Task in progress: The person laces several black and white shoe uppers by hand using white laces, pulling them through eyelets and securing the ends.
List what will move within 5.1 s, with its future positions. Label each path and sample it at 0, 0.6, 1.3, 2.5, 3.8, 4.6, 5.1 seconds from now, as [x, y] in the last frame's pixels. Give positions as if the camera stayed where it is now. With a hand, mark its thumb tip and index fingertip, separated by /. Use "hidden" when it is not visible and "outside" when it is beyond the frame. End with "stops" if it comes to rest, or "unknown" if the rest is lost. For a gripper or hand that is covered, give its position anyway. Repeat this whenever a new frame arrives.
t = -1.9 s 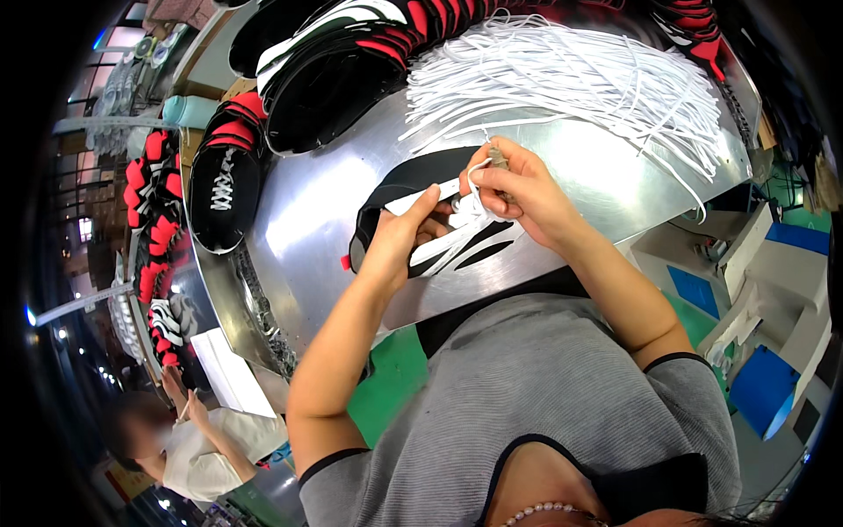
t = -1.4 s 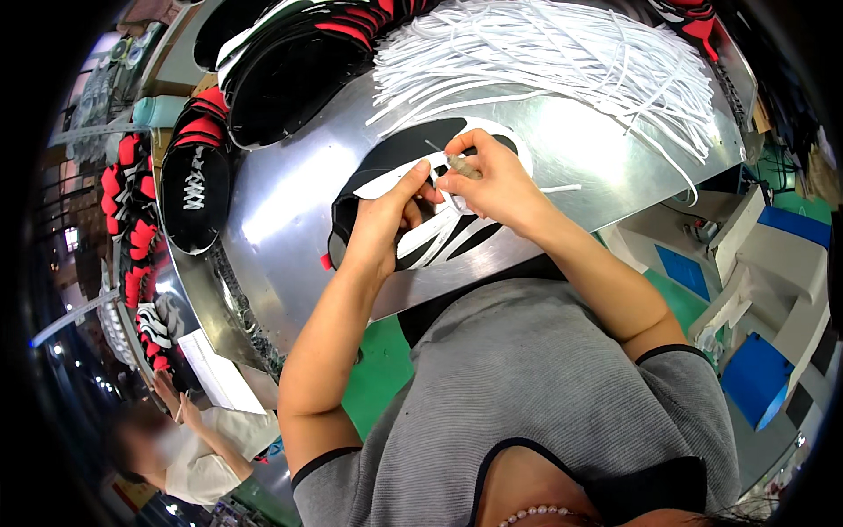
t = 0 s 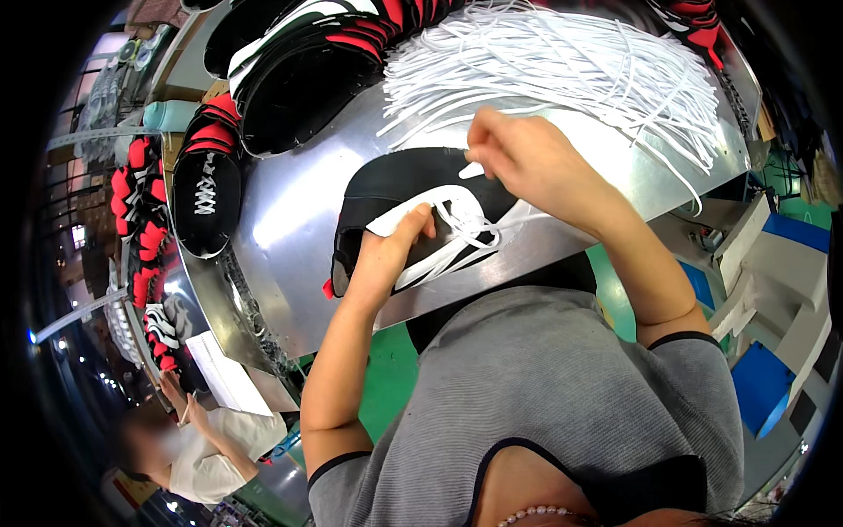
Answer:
black and white shoe upper: [428, 221] [442, 229] [435, 215] [440, 223] [424, 239] [434, 233] [437, 232]
white shoelace: [468, 227] [434, 202] [454, 213] [420, 235] [443, 252] [443, 252] [470, 237]
small lacing awl: hidden hidden [475, 245] [448, 238] [455, 220] [473, 202] [483, 192]
left hand: [439, 214]/[439, 215] [260, 299]/[262, 281] [444, 250]/[425, 244] [447, 265]/[451, 256] [437, 235]/[409, 219] [427, 240]/[410, 212] [434, 227]/[405, 193]
right hand: [469, 157]/[473, 150] [445, 157]/[446, 146] [484, 249]/[478, 235] [459, 243]/[450, 232] [462, 223]/[466, 215] [440, 223]/[439, 207] [478, 205]/[483, 193]

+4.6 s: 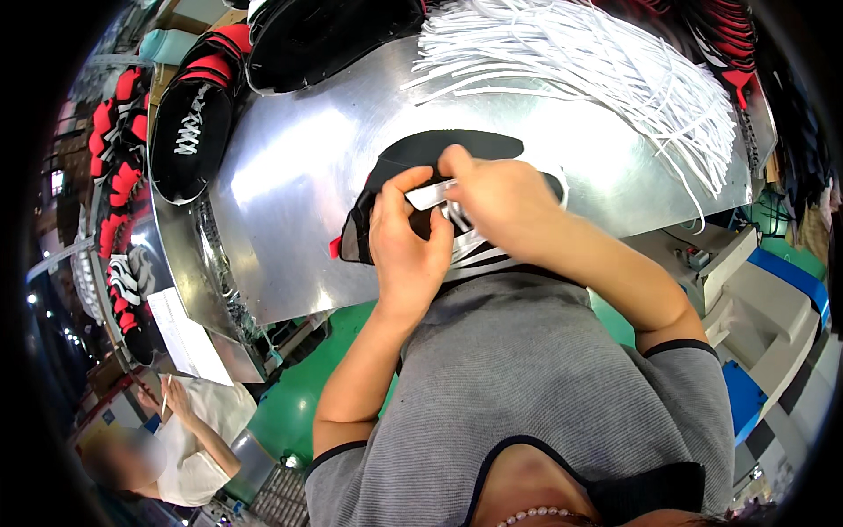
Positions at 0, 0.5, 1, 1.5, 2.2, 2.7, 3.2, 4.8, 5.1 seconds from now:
black and white shoe upper: [445, 204] [450, 203] [456, 200] [458, 199] [461, 194] [466, 206] [463, 201] [449, 152] [455, 134]
white shoelace: [461, 227] [489, 213] [499, 210] [492, 205] [491, 206] [495, 219] [474, 223] [494, 186] [490, 171]
small lacing awl: [493, 178] [504, 169] hidden hidden hidden [498, 238] [505, 201] hidden [515, 256]
left hand: [435, 211]/[422, 177] [449, 197]/[421, 156] [449, 186]/[437, 156] [460, 190]/[444, 160] [460, 184]/[444, 154] [464, 188]/[452, 159] [467, 188]/[453, 159] [454, 216]/[463, 207] [460, 194]/[456, 178]
right hand: [455, 194]/[457, 176] [497, 181]/[503, 170] [521, 211]/[513, 202] [525, 202]/[517, 193] [511, 194]/[491, 190] [514, 244]/[500, 242] [483, 213]/[493, 215] [513, 252]/[491, 264] [513, 283]/[487, 293]

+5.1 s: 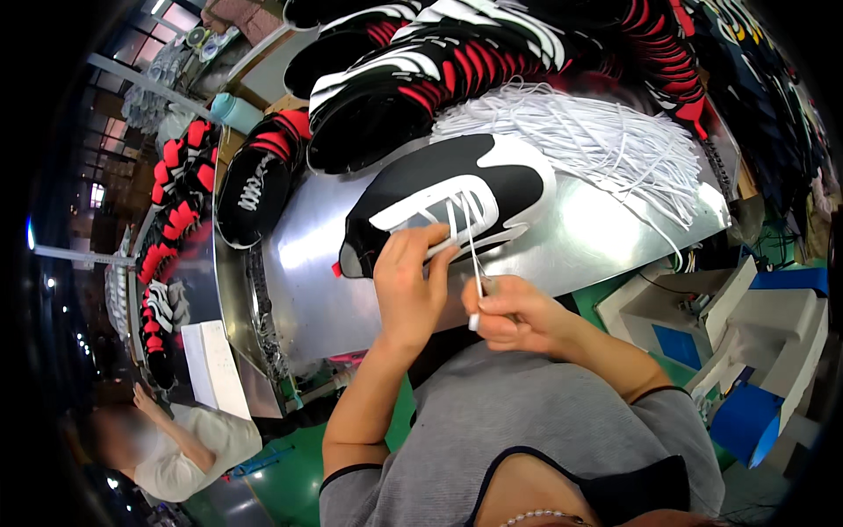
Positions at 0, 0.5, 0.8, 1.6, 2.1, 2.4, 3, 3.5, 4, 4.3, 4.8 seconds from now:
black and white shoe upper: [445, 204] [445, 235] [443, 237] [452, 243] [441, 253] [444, 261] [450, 264] [439, 264] [437, 265] [438, 263] [446, 265]
white shoelace: [468, 227] [464, 228] [464, 229] [472, 230] [472, 261] [463, 272] [458, 255] stops
small lacing awl: [487, 285] [494, 223] [491, 222] [488, 256] [511, 230] [459, 254] [494, 214] [473, 222] [472, 228] [474, 243] hidden
left hand: [451, 247]/[446, 233] [455, 251]/[453, 237] [465, 257]/[452, 243] [468, 257]/[457, 251] [459, 276]/[457, 271] [455, 282]/[457, 277] [453, 274]/[439, 247] [428, 240]/[425, 235] [456, 254]/[431, 237] [454, 257]/[432, 237] [432, 259]/[427, 235]
right hand: [487, 304]/[469, 314] [468, 230]/[469, 217] [467, 220]/[471, 211] [490, 257]/[497, 254] [504, 245]/[499, 229] [469, 268]/[461, 251] [475, 230]/[471, 216] [456, 252]/[453, 243] [459, 238]/[461, 230] [477, 245]/[484, 242] [445, 254]/[450, 245]

